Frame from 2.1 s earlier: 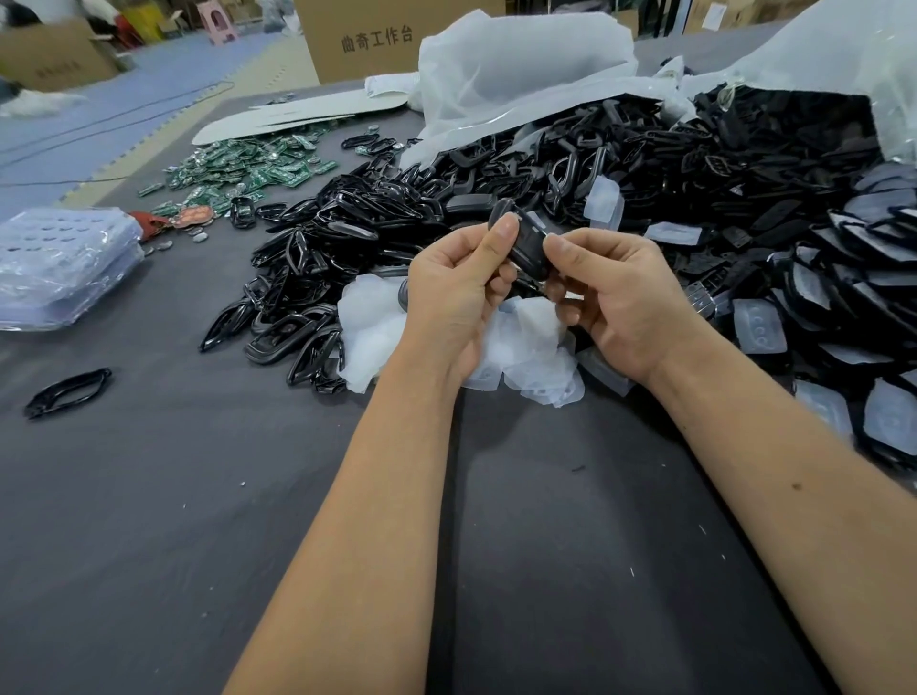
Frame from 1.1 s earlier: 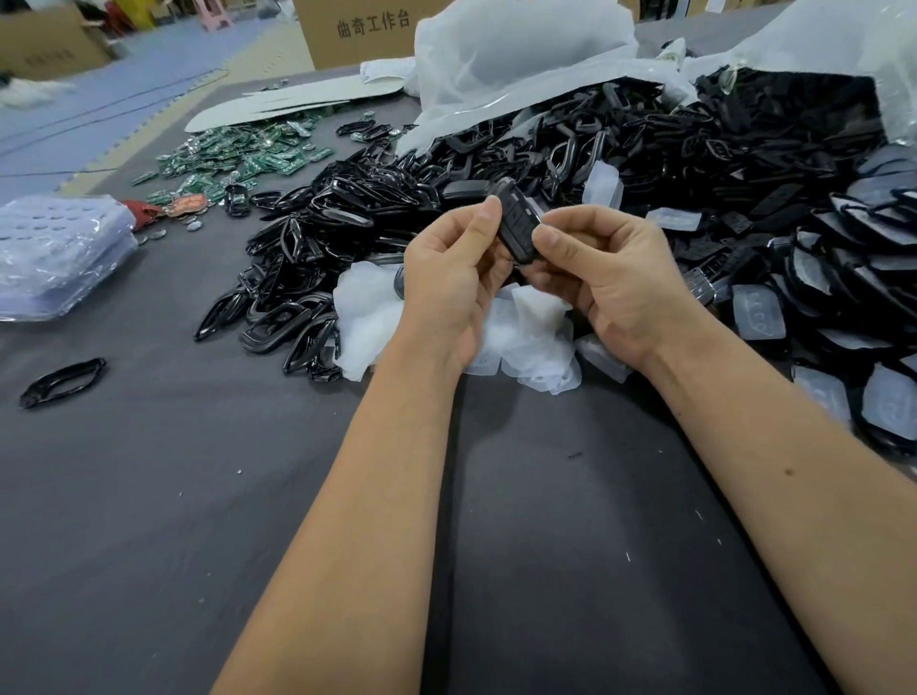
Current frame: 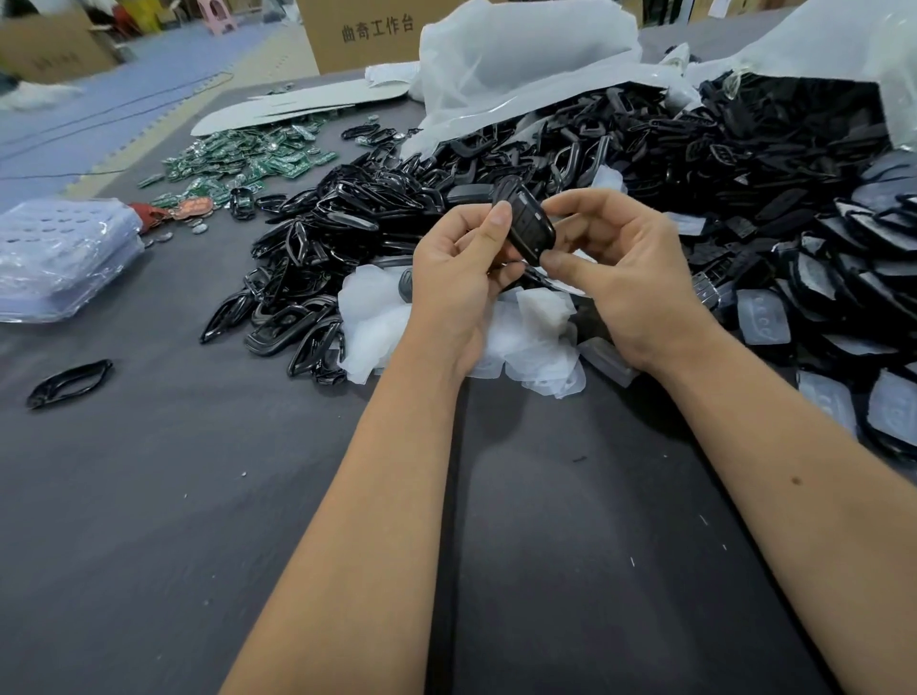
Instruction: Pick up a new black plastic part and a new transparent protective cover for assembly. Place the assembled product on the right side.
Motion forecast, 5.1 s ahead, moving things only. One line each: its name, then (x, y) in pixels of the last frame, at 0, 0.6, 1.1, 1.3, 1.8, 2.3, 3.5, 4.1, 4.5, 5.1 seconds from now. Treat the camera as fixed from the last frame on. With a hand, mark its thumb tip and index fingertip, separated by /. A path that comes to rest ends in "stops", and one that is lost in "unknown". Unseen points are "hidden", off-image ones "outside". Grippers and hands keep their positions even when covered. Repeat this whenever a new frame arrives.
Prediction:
black key fob shell: (526, 221) (540, 246) (537, 248) (537, 250) (607, 221) outside hidden hidden hidden hidden
glossy black key fob frame: hidden hidden hidden hidden hidden hidden (500, 254) (463, 200) (487, 226) (498, 232)
left hand: (505, 220)/(513, 230) (522, 232)/(528, 244) (521, 234)/(525, 247) (519, 236)/(522, 248) (578, 220)/(584, 221) (839, 225)/(889, 173) (506, 261)/(494, 233) (449, 223)/(456, 219) (472, 257)/(491, 188) (533, 235)/(512, 198)
right hand: (542, 263)/(545, 213) (561, 242)/(554, 203) (556, 247)/(556, 209) (552, 253)/(552, 223) (627, 229)/(624, 182) outside (623, 256)/(643, 255) (545, 251)/(577, 265) (580, 221)/(587, 242) (594, 205)/(618, 235)

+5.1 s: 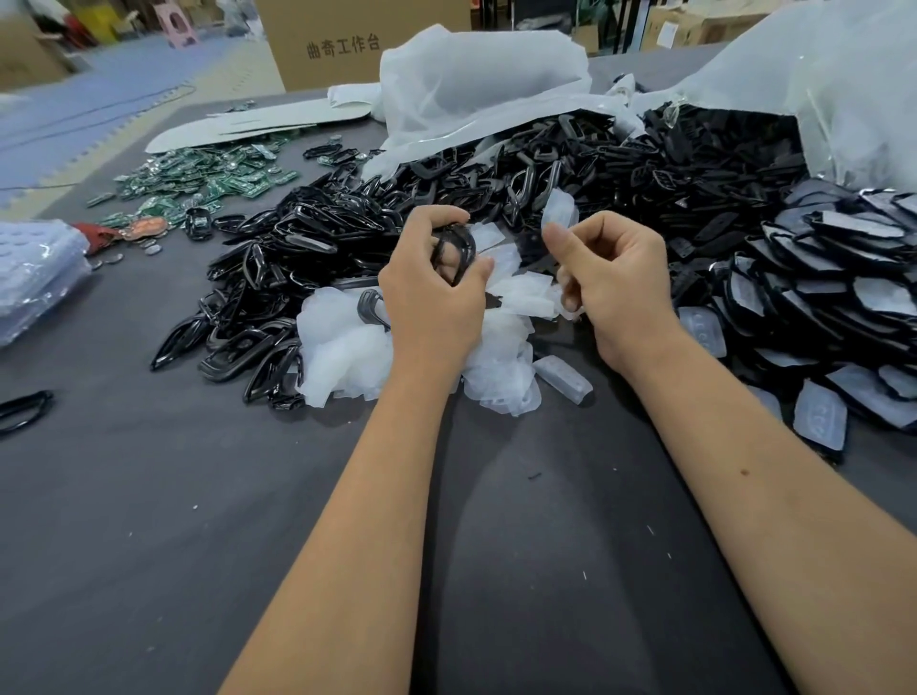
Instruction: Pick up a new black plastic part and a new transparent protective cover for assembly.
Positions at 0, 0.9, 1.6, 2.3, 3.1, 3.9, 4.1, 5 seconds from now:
glossy black key fob frame: (453, 255) (468, 258) (496, 255) (498, 260) (503, 253) (442, 238) (457, 233) (462, 257)
black plastic button insert: hidden (558, 253) (505, 253) (502, 257) (506, 253) (447, 237) (463, 230) (468, 253)
left hand: (487, 258)/(465, 222) (441, 246)/(426, 256) (468, 272)/(485, 243) (488, 269)/(486, 254) (491, 267)/(483, 254) (432, 249)/(424, 236) (444, 246)/(438, 234) (456, 269)/(447, 259)
right hand: (544, 229)/(567, 257) (556, 223)/(561, 237) (520, 261)/(516, 243) (511, 260)/(519, 258) (523, 255)/(515, 255) (504, 305)/(503, 302) (481, 342)/(488, 312) (482, 313)/(500, 311)

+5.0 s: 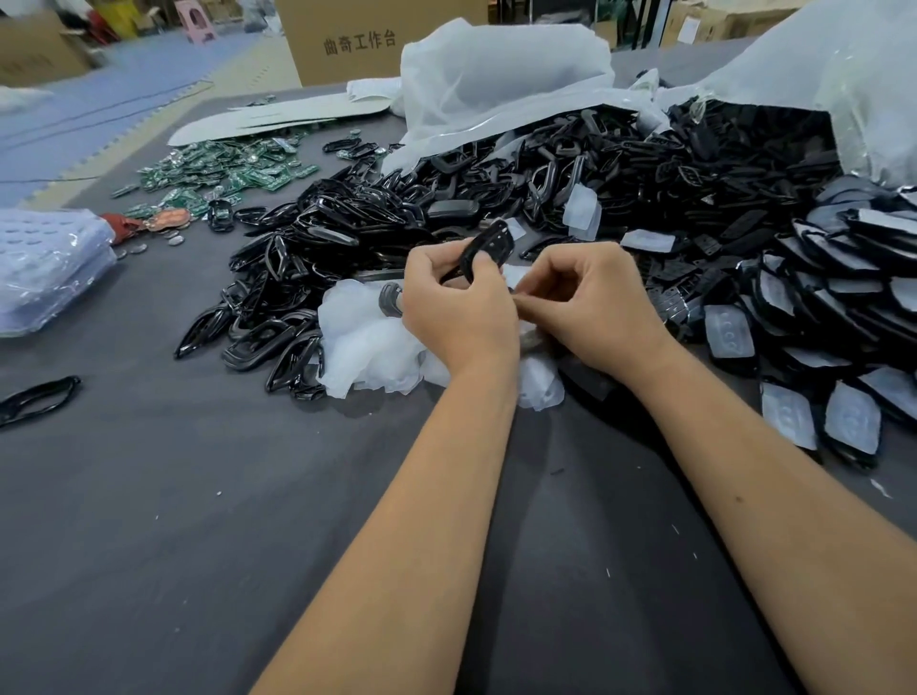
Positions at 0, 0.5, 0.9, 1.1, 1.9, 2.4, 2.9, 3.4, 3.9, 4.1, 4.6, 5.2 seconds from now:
glossy black key fob frame: (486, 251) (475, 248) (474, 245) (472, 260) (458, 236) (508, 218) (465, 232) (464, 228) (499, 230) (500, 242) (519, 244) (526, 248)
black plastic button insert: (491, 246) (480, 245) (478, 242) (475, 259) (462, 233) (512, 215) (470, 229) (468, 225) (503, 232) hidden hidden hidden
transparent protective cover: hidden (525, 265) (523, 268) (522, 269) (519, 273) (523, 286) (510, 291) (556, 242) (541, 241) (532, 245) stops
left hand: (479, 263)/(471, 252) (468, 260)/(462, 248) (457, 251)/(452, 241) (456, 270)/(452, 256) (444, 247)/(436, 239) (497, 244)/(479, 238) (456, 248)/(439, 239) (449, 236)/(442, 224) (486, 243)/(477, 228) (488, 254)/(487, 228) (503, 257)/(507, 236) (496, 250)/(520, 234)
right hand: (504, 308)/(523, 306) (551, 247)/(564, 257) (515, 313)/(508, 312) (509, 306)/(509, 308) (541, 271)/(551, 257) (512, 294)/(521, 290) (505, 290)/(523, 286) (557, 246)/(576, 247) (553, 252)/(555, 235) (546, 252)/(559, 240) (548, 248)/(559, 250) (549, 246)/(562, 254)

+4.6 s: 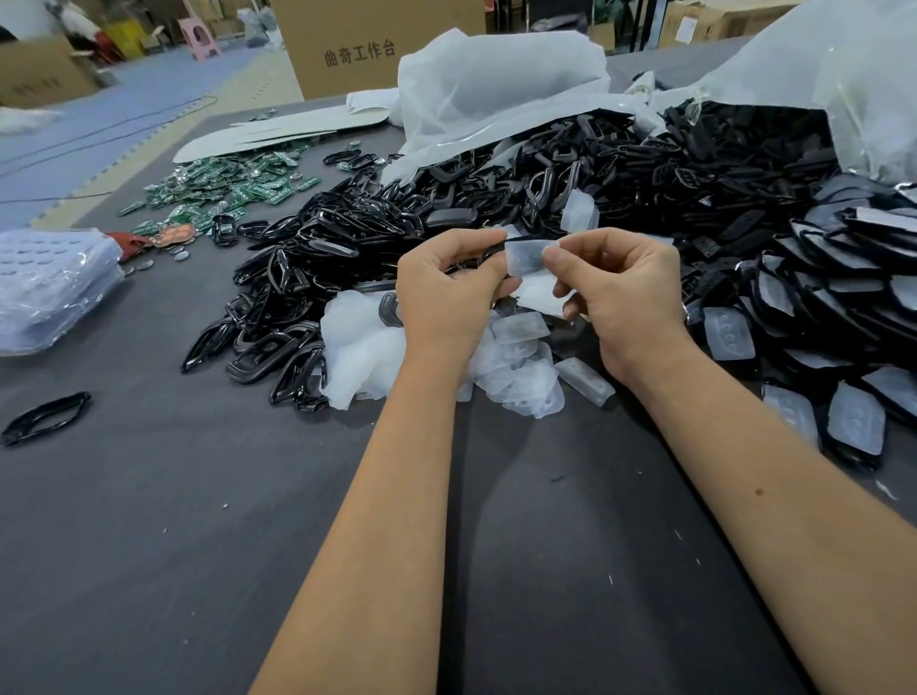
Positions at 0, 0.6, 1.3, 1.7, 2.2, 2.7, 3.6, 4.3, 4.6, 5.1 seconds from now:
glossy black key fob frame: (516, 252) (523, 256) (531, 260) (536, 258) (535, 263) (530, 263) (520, 240) (520, 248) (526, 251) (595, 239)
black plastic button insert: hidden hidden hidden hidden hidden hidden (523, 240) (522, 248) (529, 251) (598, 241)
left hand: (501, 265)/(504, 244) (493, 259)/(516, 242) (520, 268)/(520, 245) (517, 266)/(521, 244) (526, 273)/(521, 250) (514, 278)/(511, 252) (501, 243)/(507, 239) (499, 247)/(518, 251) (507, 251)/(525, 256) (567, 249)/(579, 249)
right hand: (545, 256)/(555, 257) (546, 253)/(558, 261) (547, 255)/(563, 263) (546, 255)/(563, 249) (562, 249)/(554, 265) (547, 252)/(558, 248) (539, 256)/(525, 244) (543, 269)/(542, 236) (549, 273)/(549, 230) (627, 265)/(632, 211)

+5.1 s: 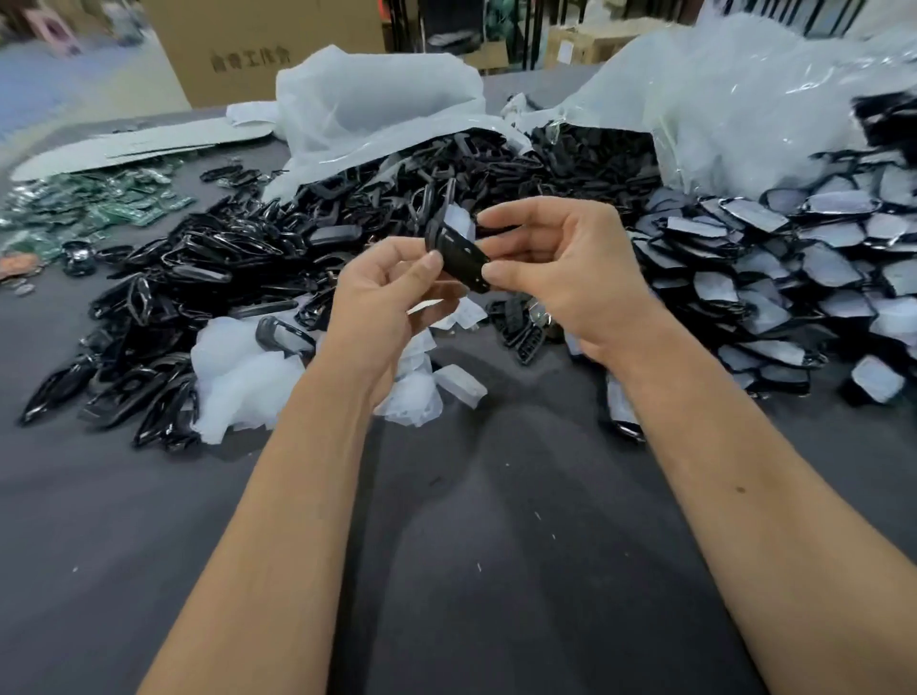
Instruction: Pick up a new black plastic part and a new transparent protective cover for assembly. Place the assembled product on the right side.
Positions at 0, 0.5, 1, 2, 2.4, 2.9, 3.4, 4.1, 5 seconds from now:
glossy black key fob frame: (458, 254) (700, 199) hidden hidden hidden hidden hidden hidden hidden
glossy black key fob frame: hidden hidden hidden hidden hidden (385, 202) (346, 274) (332, 279) (398, 276)
black plastic button insert: hidden hidden hidden (476, 242) (491, 250) (420, 268) (407, 274) (427, 256) (406, 277)
left hand: (435, 263)/(445, 264) (669, 229)/(673, 179) (505, 286)/(519, 277) (406, 248)/(409, 256) (444, 249)/(424, 245) (393, 208)/(395, 204) (341, 289)/(328, 279) (329, 284)/(318, 258) (373, 283)/(391, 273)
right hand: (488, 276)/(486, 227) (757, 219)/(722, 191) (570, 234)/(536, 227) (472, 249)/(475, 244) (491, 252)/(489, 236) (419, 277)/(408, 244) (409, 290)/(413, 262) (419, 272)/(432, 270) (422, 277)/(410, 272)

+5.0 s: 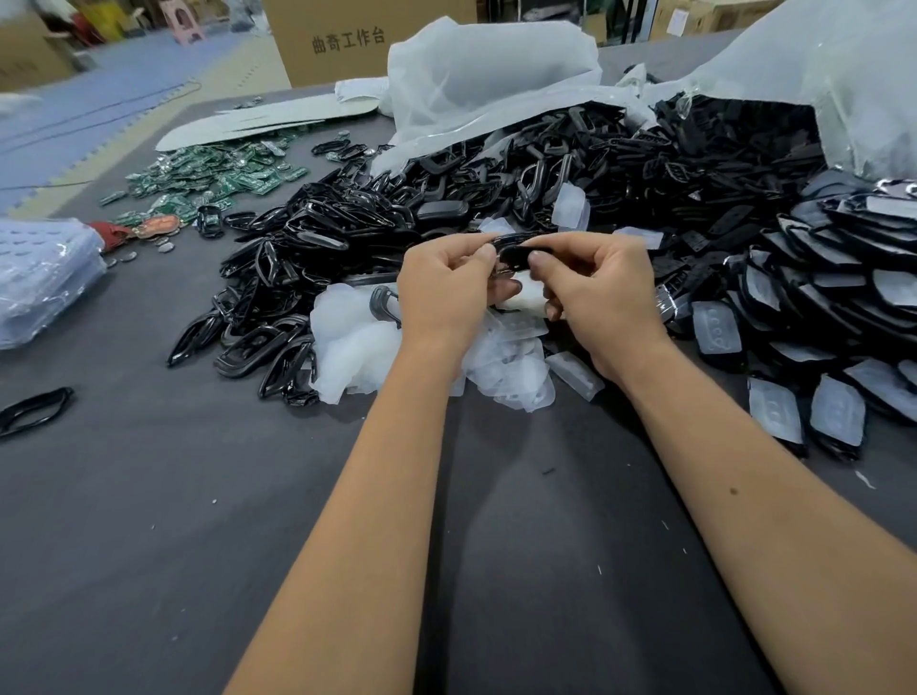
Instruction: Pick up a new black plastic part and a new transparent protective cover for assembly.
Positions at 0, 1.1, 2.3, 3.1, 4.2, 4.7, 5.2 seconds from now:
glossy black key fob frame: (510, 255) (511, 253) (482, 240) (483, 230) (444, 226) (481, 240) (501, 242)
black plastic button insert: (519, 257) (515, 253) (488, 238) (488, 229) (451, 224) (488, 240) hidden
transparent protective cover: hidden hidden hidden (509, 269) (526, 224) (525, 255) (515, 252)
left hand: (483, 260)/(503, 252) (501, 268)/(503, 258) (476, 255)/(478, 231) (476, 249)/(470, 229) (436, 245)/(434, 220) (468, 256)/(474, 229) (484, 261)/(495, 230)
right hand: (536, 257)/(524, 251) (532, 251)/(538, 253) (505, 252)/(533, 245) (517, 256)/(510, 276) (526, 245)/(542, 251) (540, 231)/(531, 230) (535, 236)/(536, 232)

